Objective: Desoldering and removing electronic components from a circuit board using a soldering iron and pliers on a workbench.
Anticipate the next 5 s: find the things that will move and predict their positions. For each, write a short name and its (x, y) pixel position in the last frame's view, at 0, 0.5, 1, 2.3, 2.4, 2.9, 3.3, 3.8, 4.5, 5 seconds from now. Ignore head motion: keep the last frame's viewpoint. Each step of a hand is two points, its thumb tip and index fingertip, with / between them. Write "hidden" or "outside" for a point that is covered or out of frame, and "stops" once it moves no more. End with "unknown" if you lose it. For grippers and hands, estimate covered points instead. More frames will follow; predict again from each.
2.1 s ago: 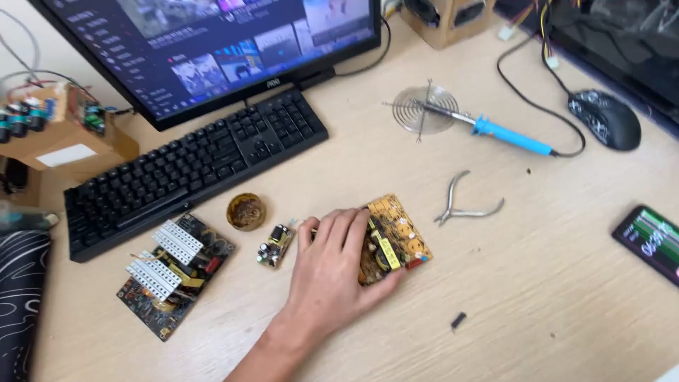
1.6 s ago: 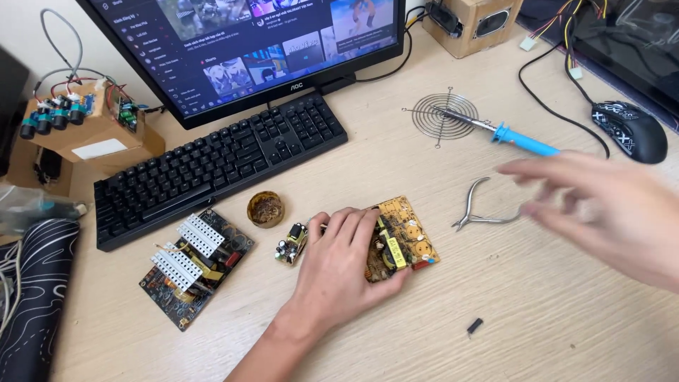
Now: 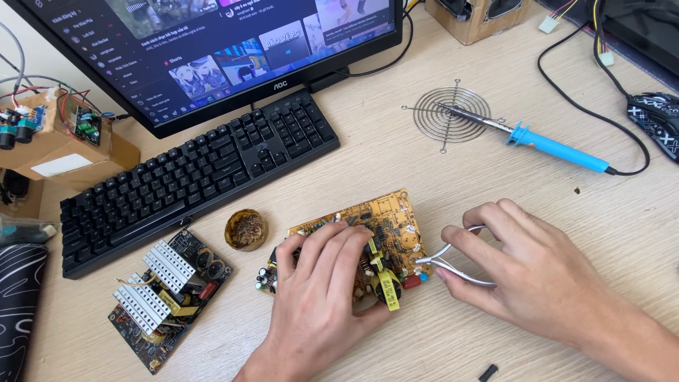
large yellow circuit board: (369, 248) (377, 260) (384, 285) (372, 275) (374, 271) (374, 266) (369, 250) (376, 267) (380, 268) (381, 268)
silver metal pliers: (450, 261) (455, 265) (444, 281) (461, 265) (471, 259) (558, 259) (450, 256) (437, 275) (415, 305) (416, 307)
left hand: (394, 295)/(365, 234) (405, 320)/(377, 240) (409, 338)/(391, 259) (401, 323)/(381, 247) (400, 319)/(380, 244) (402, 314)/(375, 234) (389, 284)/(373, 220) (385, 304)/(390, 235) (387, 312)/(395, 239) (394, 309)/(395, 241)
right hand: (440, 273)/(447, 236) (436, 279)/(447, 241) (425, 297)/(436, 259) (453, 280)/(459, 245) (460, 270)/(463, 243) (519, 263)/(519, 232) (442, 267)/(445, 237) (420, 281)/(436, 247) (401, 296)/(400, 277) (404, 292)/(402, 278)

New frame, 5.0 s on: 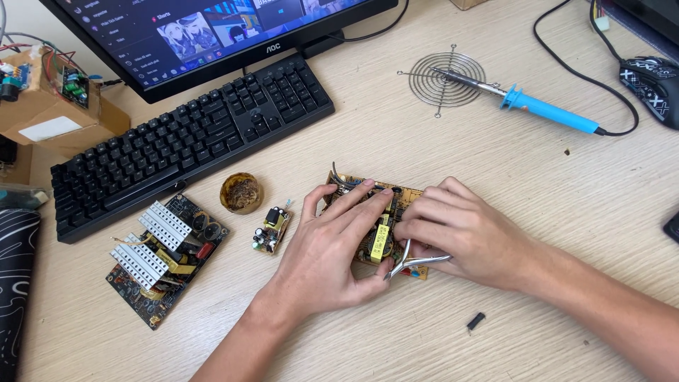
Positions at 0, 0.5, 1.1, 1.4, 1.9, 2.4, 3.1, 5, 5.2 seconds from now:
silver metal pliers: (411, 260) (415, 239) (419, 236) (418, 246) (438, 216) (466, 215) (477, 227) (478, 197) (464, 209)
tiny dark electronic component: hidden hidden hidden hidden hidden (428, 214) (427, 229) hidden hidden
left hand: (390, 265)/(391, 200) (391, 263)/(390, 197) (390, 263)/(389, 194) (386, 264)/(389, 196) (391, 264)/(388, 195) (403, 256)/(386, 191) (423, 237)/(413, 231) unknown
right hand: (400, 248)/(398, 236) (406, 238)/(402, 225) (407, 242)/(400, 223) (404, 242)/(398, 230) (424, 215)/(418, 207) (433, 218)/(426, 216) (432, 236)/(416, 232) (472, 216)/(475, 196) (462, 221)/(461, 192)

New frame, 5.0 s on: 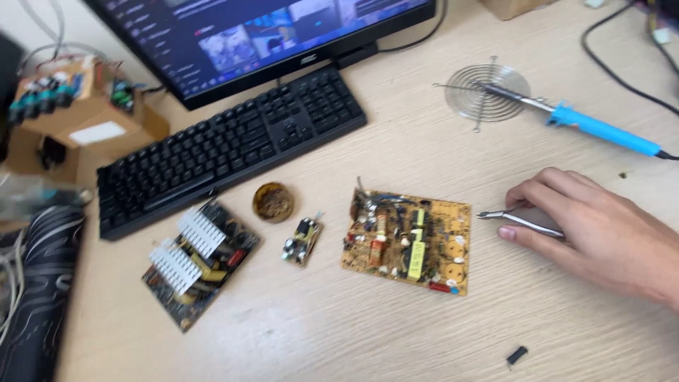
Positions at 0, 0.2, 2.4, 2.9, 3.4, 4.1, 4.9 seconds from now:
large yellow circuit board: (406, 242) (406, 242) (406, 242) (406, 242) (395, 258) (411, 274) (407, 299)
silver metal pliers: (515, 218) (492, 238) (554, 235) stops
small circuit board with green underside: (302, 240) (302, 240) hidden hidden hidden (292, 263) (361, 209)
right hand: (503, 234)/(507, 213) (492, 238)/(491, 207) unknown

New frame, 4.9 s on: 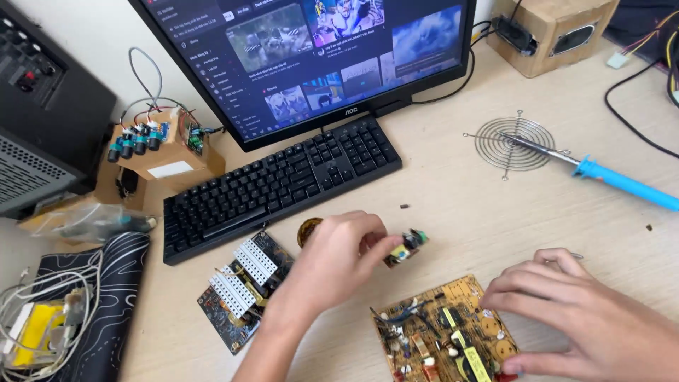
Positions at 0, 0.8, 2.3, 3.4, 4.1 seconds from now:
large yellow circuit board: (446, 334) (462, 334) stops
small circuit board with green underside: (405, 247) (466, 233) (476, 222) (464, 223) (437, 215)
black rectangular pad: hidden hidden hidden (485, 224) (487, 249)
left hand: (400, 240)/(376, 259) (454, 228)/(451, 239) (475, 251)/(469, 224) (452, 231)/(458, 228) (421, 216)/(435, 218)
right hand: (501, 371)/(480, 309) (470, 245)/(465, 238) (486, 235)/(478, 210) (490, 236)/(481, 225) (500, 256)/(490, 248)

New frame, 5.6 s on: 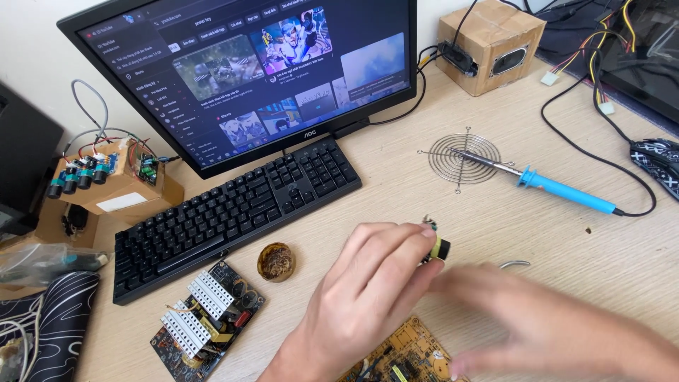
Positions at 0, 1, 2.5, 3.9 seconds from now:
small circuit board with green underside: (434, 243) (487, 270) (438, 235) (438, 241)
left hand: (438, 265)/(430, 240) (447, 272)/(445, 249) (407, 238)/(411, 229) (400, 235)/(407, 228)
right hand: (454, 354)/(428, 303) (501, 301)/(511, 255) (467, 261)/(451, 217) (469, 265)/(457, 220)

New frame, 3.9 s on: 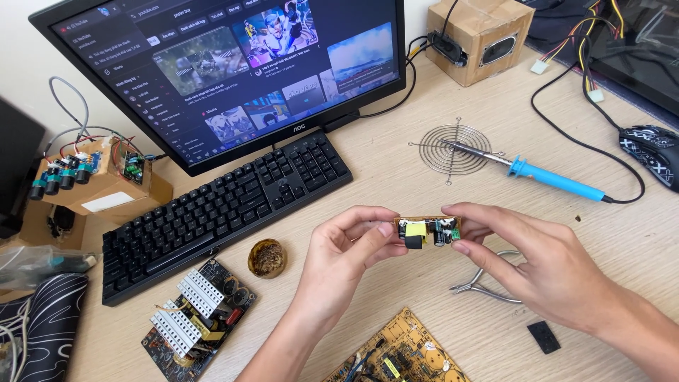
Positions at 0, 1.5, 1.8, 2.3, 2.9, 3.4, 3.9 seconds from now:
small circuit board with green underside: (429, 231) (437, 253) (434, 244) (447, 259) (447, 260) (446, 267) (448, 265)
left hand: (391, 227)/(398, 219) (422, 243)/(411, 256) (430, 252)/(406, 241) (444, 261)/(400, 299) (442, 262)/(445, 245) (426, 259)/(434, 249) (430, 254)/(435, 244)
right hand: (460, 255)/(448, 209) (468, 277)/(458, 237) (471, 273)/(462, 239) (478, 265)/(459, 227) (472, 263)/(452, 230) (467, 249)/(447, 240) (454, 247)/(440, 239)

